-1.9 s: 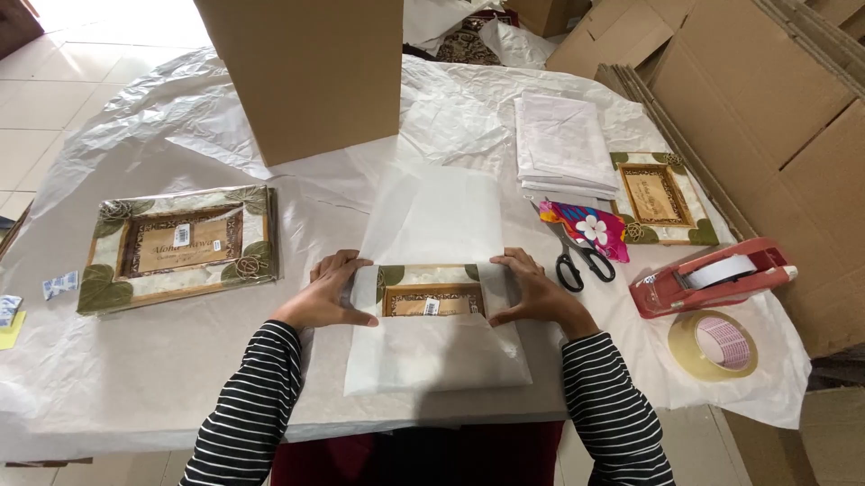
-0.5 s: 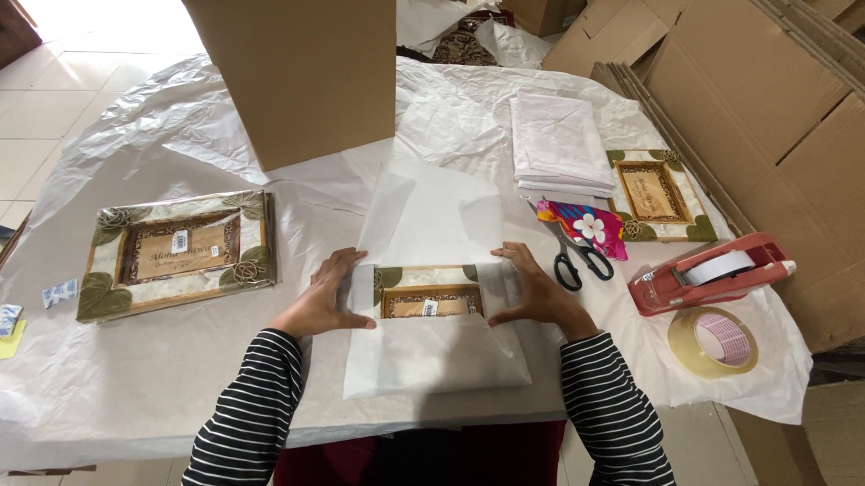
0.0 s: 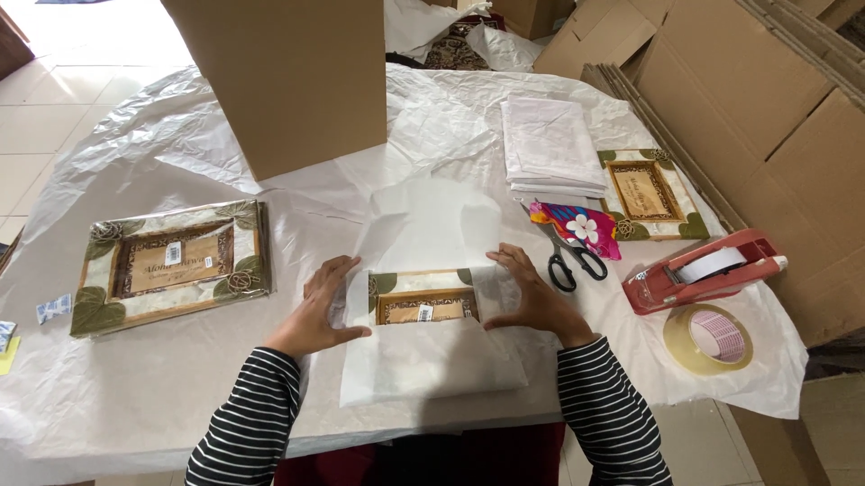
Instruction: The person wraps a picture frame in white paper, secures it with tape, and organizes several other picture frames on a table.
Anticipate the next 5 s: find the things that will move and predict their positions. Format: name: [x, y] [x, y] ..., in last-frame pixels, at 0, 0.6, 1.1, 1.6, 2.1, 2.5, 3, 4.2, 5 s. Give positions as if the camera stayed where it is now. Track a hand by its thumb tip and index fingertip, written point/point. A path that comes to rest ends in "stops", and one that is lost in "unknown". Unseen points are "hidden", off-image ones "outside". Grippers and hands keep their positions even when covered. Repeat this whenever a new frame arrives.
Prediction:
white wrapping paper sheet: [431, 290] [432, 326] [432, 329] stops
left hand: [368, 335]/[359, 261] [369, 334]/[343, 261] [368, 331]/[359, 261] [367, 335]/[361, 283] [363, 337]/[356, 313] [358, 335]/[357, 314] [354, 339]/[371, 327] [349, 360]/[359, 354] [347, 358]/[358, 355]
right hand: [482, 333]/[487, 259] [484, 330]/[500, 271] [484, 327]/[509, 292] [485, 331]/[506, 295] [489, 334]/[506, 299] [488, 338]/[502, 302] [487, 337]/[495, 308] [502, 328]/[518, 310] [505, 339]/[516, 337]

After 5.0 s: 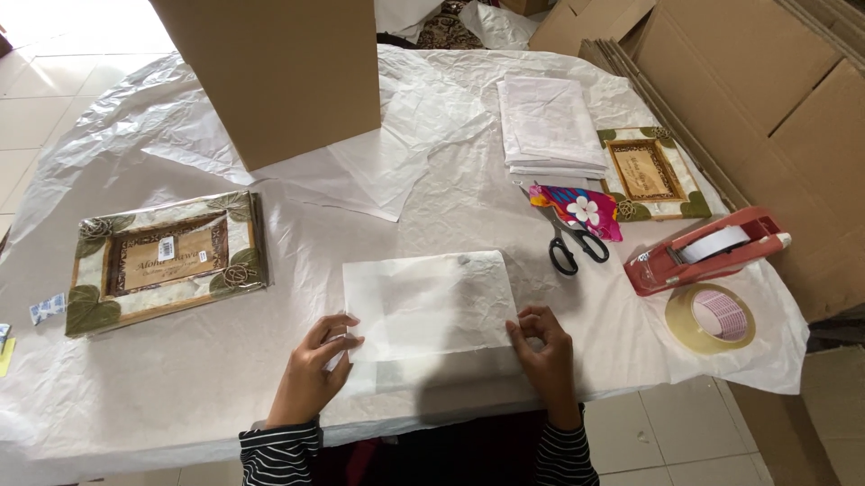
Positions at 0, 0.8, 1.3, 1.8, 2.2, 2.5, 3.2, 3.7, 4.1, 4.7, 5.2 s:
left hand: [349, 350]/[360, 347] [349, 360]/[357, 353] [353, 359]/[359, 357] [356, 360]/[361, 356] [355, 362]/[363, 358] [352, 363]/[363, 358] [354, 366]/[358, 365] [361, 373]/[366, 360] [365, 356]/[371, 332] [379, 358]/[380, 331] [417, 333]/[409, 294]
right hand: [508, 325]/[519, 322] [514, 332]/[516, 330] [516, 334]/[516, 334] [518, 333]/[516, 330] [512, 334]/[504, 326] [514, 336]/[505, 327] [517, 346]/[506, 336] [520, 349]/[514, 343] [518, 345]/[514, 342] [428, 323]/[456, 275] [436, 320]/[456, 279]

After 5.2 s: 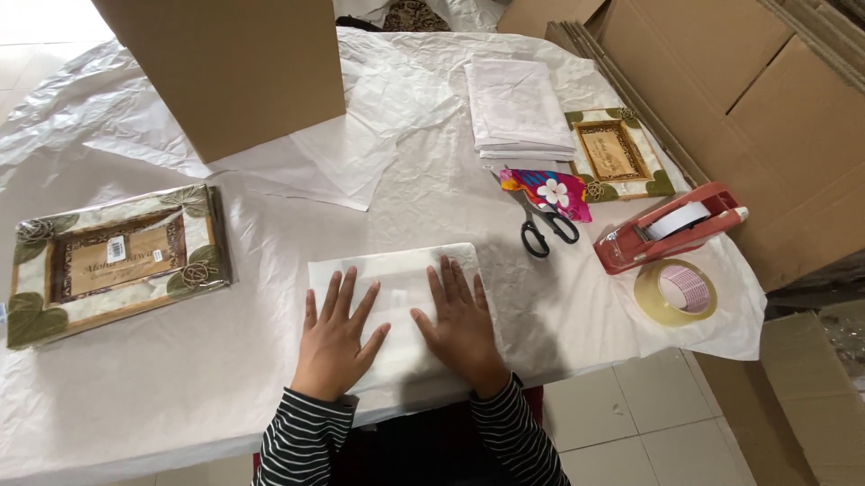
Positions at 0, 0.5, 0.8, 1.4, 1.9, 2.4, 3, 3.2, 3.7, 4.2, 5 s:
white wrapping paper sheet: [400, 319] [393, 316] [393, 312] [398, 309] [397, 304] stops
left hand: [389, 325]/[380, 285] [369, 343]/[369, 301] [362, 340]/[366, 300] stops
right hand: [409, 311]/[428, 268] [455, 328]/[457, 291] [626, 255]/[647, 250] [633, 238]/[653, 220] [639, 230]/[643, 219] [623, 229]/[631, 231] [627, 230]/[643, 244] [632, 227]/[646, 242] [634, 227]/[638, 241] [625, 230]/[627, 247] [628, 229]/[643, 237]

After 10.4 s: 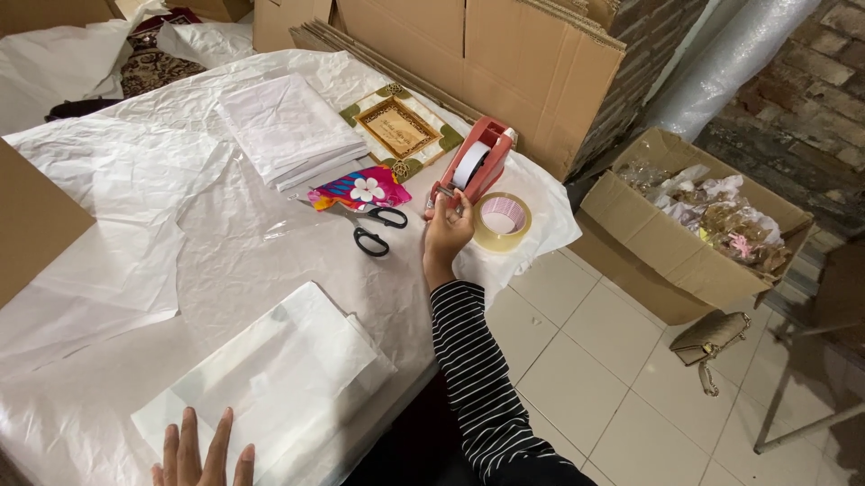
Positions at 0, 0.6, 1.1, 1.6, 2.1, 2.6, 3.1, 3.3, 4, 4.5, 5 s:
white wrapping paper sheet: [265, 386] [265, 386] [265, 386] [266, 386] [275, 400] [272, 408] [264, 409] [267, 407] [268, 406] [271, 403] [275, 400]
small strip of clear tape: hidden hidden hidden [449, 208] [392, 245] [280, 429] [258, 455] [256, 448] [272, 444] [281, 438] [289, 433]
left hand: [249, 445]/[228, 417] [250, 446]/[228, 417] [249, 447]/[228, 416] [249, 447]/[229, 415] [253, 459]/[239, 418] [244, 480]/[255, 444] [264, 470]/[276, 450] [263, 465]/[277, 455] [252, 471]/[275, 464] [265, 459]/[282, 467] [278, 444]/[286, 467]
right hand: [441, 195]/[457, 190] [443, 196]/[456, 190] [444, 196]/[457, 191] [441, 207]/[460, 192] [393, 246]/[403, 241] [279, 443]/[296, 422] [256, 474]/[277, 452] [260, 467]/[277, 444] [280, 436]/[291, 434] [292, 428]/[311, 427] [298, 423]/[313, 421]

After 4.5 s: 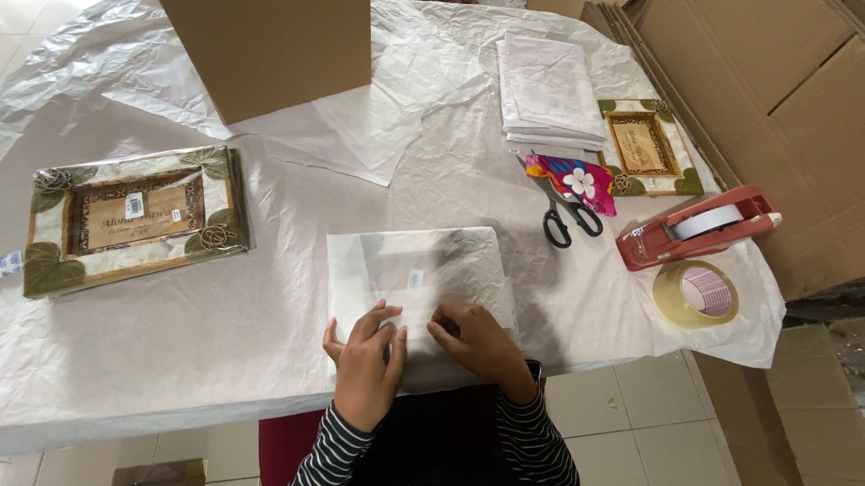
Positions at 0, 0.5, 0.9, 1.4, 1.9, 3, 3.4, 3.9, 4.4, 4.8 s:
white wrapping paper sheet: [419, 297] [419, 296] [418, 292] [421, 292] [419, 297] [567, 26] [557, 81] stops
left hand: [402, 334]/[406, 349] [412, 330]/[407, 351] [417, 331]/[399, 333] [403, 353]/[416, 324] [410, 372]/[400, 339] [423, 377]/[377, 338] [373, 331]/[364, 313] [377, 330]/[372, 282] [349, 141]/[326, 113] [344, 122]/[322, 96]
right hand: [428, 327]/[440, 337] [429, 327]/[440, 334] [430, 328]/[438, 333] [437, 341]/[427, 322] [501, 297]/[522, 273] [580, 79]/[592, 84] [553, 100]/[580, 116] [457, 95]/[463, 76] [380, 160]/[387, 134] [371, 155]/[383, 121]

